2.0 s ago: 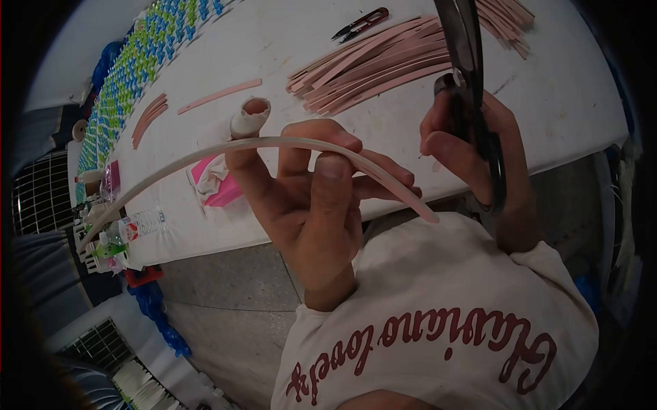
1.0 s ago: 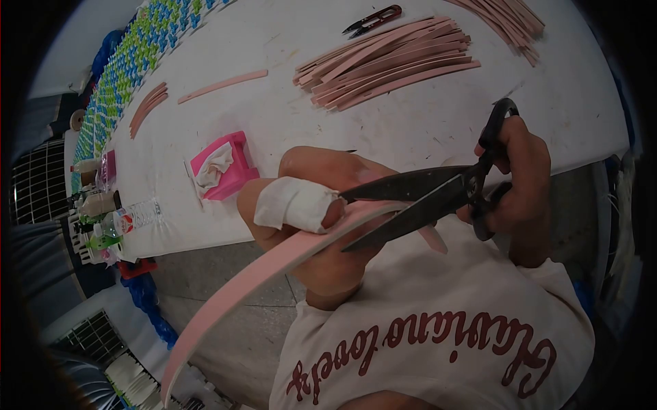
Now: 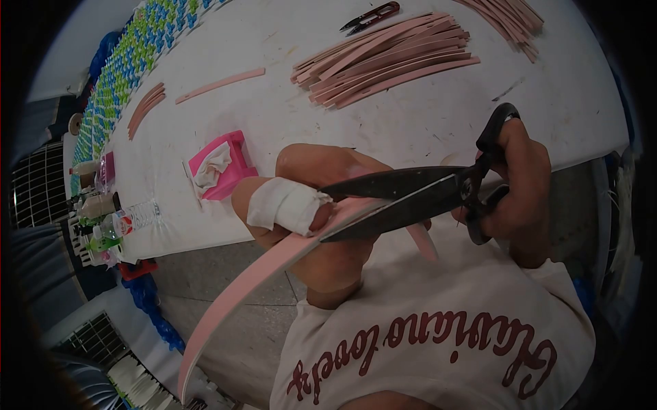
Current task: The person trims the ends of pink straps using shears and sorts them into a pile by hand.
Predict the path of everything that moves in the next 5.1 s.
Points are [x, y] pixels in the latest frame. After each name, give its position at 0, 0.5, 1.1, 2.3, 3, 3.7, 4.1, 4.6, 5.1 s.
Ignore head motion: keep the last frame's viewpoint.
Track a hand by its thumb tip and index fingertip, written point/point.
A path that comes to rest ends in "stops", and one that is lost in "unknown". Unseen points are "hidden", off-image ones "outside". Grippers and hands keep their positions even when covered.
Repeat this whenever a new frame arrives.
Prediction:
large black shears: [462, 187] [463, 187] [470, 182] [464, 183] [462, 174] [435, 69] [429, 68] [424, 101] [468, 97]
pink slotted strap: [282, 254] [286, 250] [281, 244] [270, 237] [265, 219] [278, 213] [281, 200] [278, 162] [261, 160]
left hand: [334, 228]/[326, 150] [327, 216]/[321, 146] [337, 206]/[329, 151] [352, 199]/[344, 170] [355, 189]/[349, 161] [383, 178]/[367, 143] [374, 167]/[344, 132] [331, 142]/[310, 121] [328, 140]/[309, 121]
right hand: [455, 196]/[488, 145] [449, 193]/[481, 145] [457, 196]/[486, 141] [456, 191]/[482, 144] [455, 182]/[478, 143] [423, 167]/[413, 140] [420, 164]/[416, 146] [407, 182]/[420, 171] [417, 181]/[425, 161]

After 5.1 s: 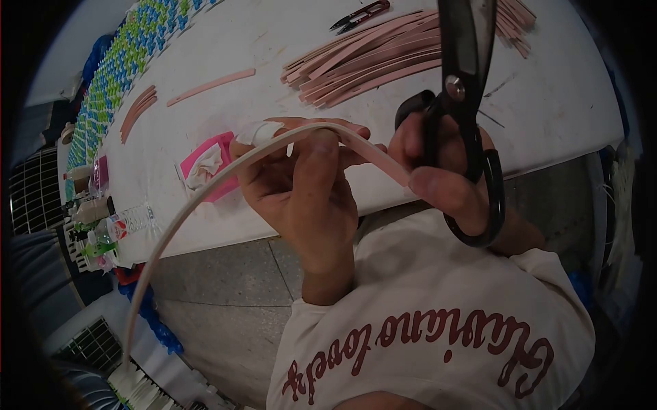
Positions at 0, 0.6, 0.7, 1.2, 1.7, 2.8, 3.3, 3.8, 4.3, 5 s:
large black shears: [457, 90] [444, 55] [471, 59] [465, 59] [490, 46] [491, 54] [505, 55] [526, 55] [556, 56] [546, 56]
pink slotted strap: [246, 160] [329, 75] [309, 73] [257, 117] [293, 159] [305, 200] [314, 194] [326, 194] [348, 177] [362, 182]
left hand: [314, 138]/[294, 119] [377, 151]/[310, 80] [364, 141]/[296, 81] [347, 139]/[302, 96] [416, 170]/[352, 111] [360, 232]/[299, 152] [353, 226]/[274, 160] [330, 234]/[254, 170] [306, 231]/[246, 170] [261, 274]/[227, 224]
right hand: [406, 178]/[414, 157] [423, 151]/[418, 140] [426, 147]/[424, 134] [427, 153]/[427, 129] [430, 151]/[435, 112] [450, 161]/[454, 116] [471, 156]/[462, 117] [491, 147]/[485, 107] [527, 126]/[521, 96] [530, 116]/[520, 93]

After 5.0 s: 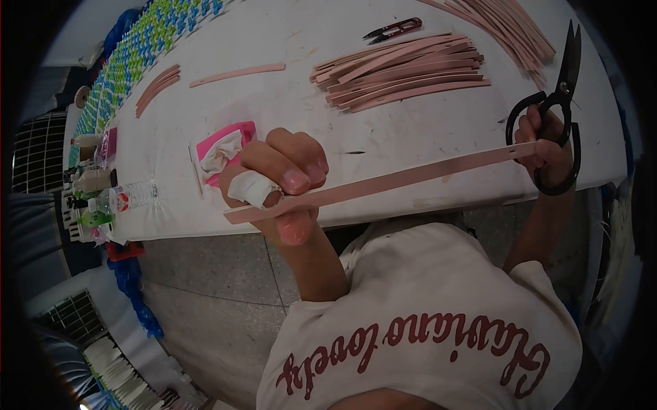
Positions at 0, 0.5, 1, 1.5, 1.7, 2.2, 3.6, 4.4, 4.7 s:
large black shears: [563, 91] [553, 89] [500, 92] [508, 89] [537, 93] [599, 65] [533, 10] [515, 13] [515, 13]
pink slotted strap: [395, 180] [388, 189] [327, 174] [317, 151] [378, 125] [488, 25] hidden hidden hidden
pink slotted strap: hidden hidden hidden hidden hidden hidden [468, 51] [447, 53] [448, 55]
left hand: [292, 254]/[271, 197] [246, 264]/[213, 214] [403, 213]/[406, 149] [285, 181]/[262, 118] [235, 144]/[215, 99] [189, 142]/[181, 117] [411, 85]/[392, 63] [398, 90]/[384, 72] [400, 91]/[382, 72]
right hand: [543, 143]/[535, 122] [533, 142]/[526, 123] [476, 153]/[474, 138] [481, 147]/[480, 131] [509, 140]/[508, 126] [568, 71]/[569, 70] [526, 26]/[512, 31] [502, 34]/[499, 36] [502, 36]/[501, 39]

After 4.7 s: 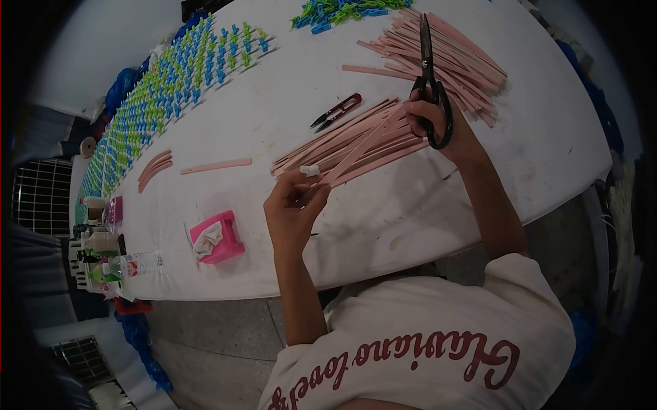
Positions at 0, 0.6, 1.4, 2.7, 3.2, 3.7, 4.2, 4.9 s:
large black shears: [427, 70] [402, 97] [388, 101] [392, 94] [403, 86] stops
pink slotted strap: [361, 145] [308, 218] [303, 222] [313, 208] [315, 210] [353, 179] [354, 174] [352, 169]
left hand: [325, 188]/[308, 175] [375, 163]/[363, 142] [372, 167]/[364, 151] [377, 159]/[373, 144] [378, 156]/[371, 145] [367, 163]/[358, 152] [368, 160]/[361, 144] [369, 159]/[360, 146]
right hand: [415, 104]/[417, 105] [382, 148]/[386, 141] [383, 150]/[386, 143] [388, 135]/[391, 136] [399, 126]/[400, 129] stops

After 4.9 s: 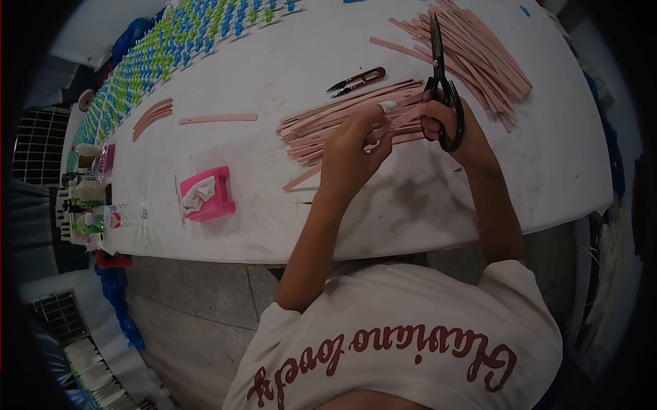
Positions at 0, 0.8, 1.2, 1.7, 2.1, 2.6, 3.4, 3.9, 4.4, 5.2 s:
large black shears: [438, 68] [501, 88] [427, 94] [378, 209] [353, 231] [336, 243] [321, 256] [321, 250] [222, 157] [269, 151]
pink slotted strap: [370, 139] [395, 242] [357, 249] [265, 241] [238, 262] [208, 261] [203, 271] [193, 266] [233, 254] [266, 228]
left hand: [389, 132]/[383, 117] [393, 220]/[411, 173] [335, 209]/[345, 189] [238, 236]/[213, 204] [227, 256]/[200, 229] [222, 270]/[171, 248] [199, 277]/[191, 240] [209, 271]/[175, 250] [217, 256]/[181, 220] [243, 220]/[212, 205]
right hand: [428, 104]/[427, 106] [426, 152]/[438, 124] [379, 153]/[395, 139] [363, 242]/[375, 198] [345, 259]/[351, 220] [334, 260]/[335, 223] [327, 263]/[323, 231] [321, 262]/[323, 230] [217, 239]/[250, 227] [275, 230]/[264, 218]

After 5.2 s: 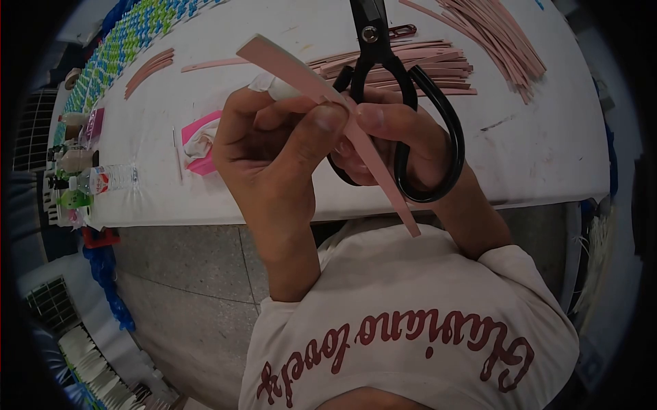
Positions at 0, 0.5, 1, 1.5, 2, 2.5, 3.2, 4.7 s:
large black shears: [372, 38] [368, 63] [350, 92] [376, 78] [393, 40] [391, 48] [390, 60] [426, 192]
pink slotted strap: [353, 130] [329, 128] [280, 134] [303, 125] [368, 134] [370, 138] [362, 133] [288, 214]
left hand: [325, 113]/[279, 93] [273, 104]/[250, 76] [200, 113]/[192, 88] [263, 129]/[216, 75] [348, 145]/[273, 76] [350, 148]/[276, 87] [347, 146]/[258, 86] [277, 218]/[244, 169]
right hand: [365, 132]/[337, 125] [362, 146]/[337, 141] [350, 174]/[344, 166] [364, 172]/[357, 155] [379, 104]/[370, 138] [391, 133]/[350, 139] [382, 135]/[369, 156] [409, 204]/[434, 152]

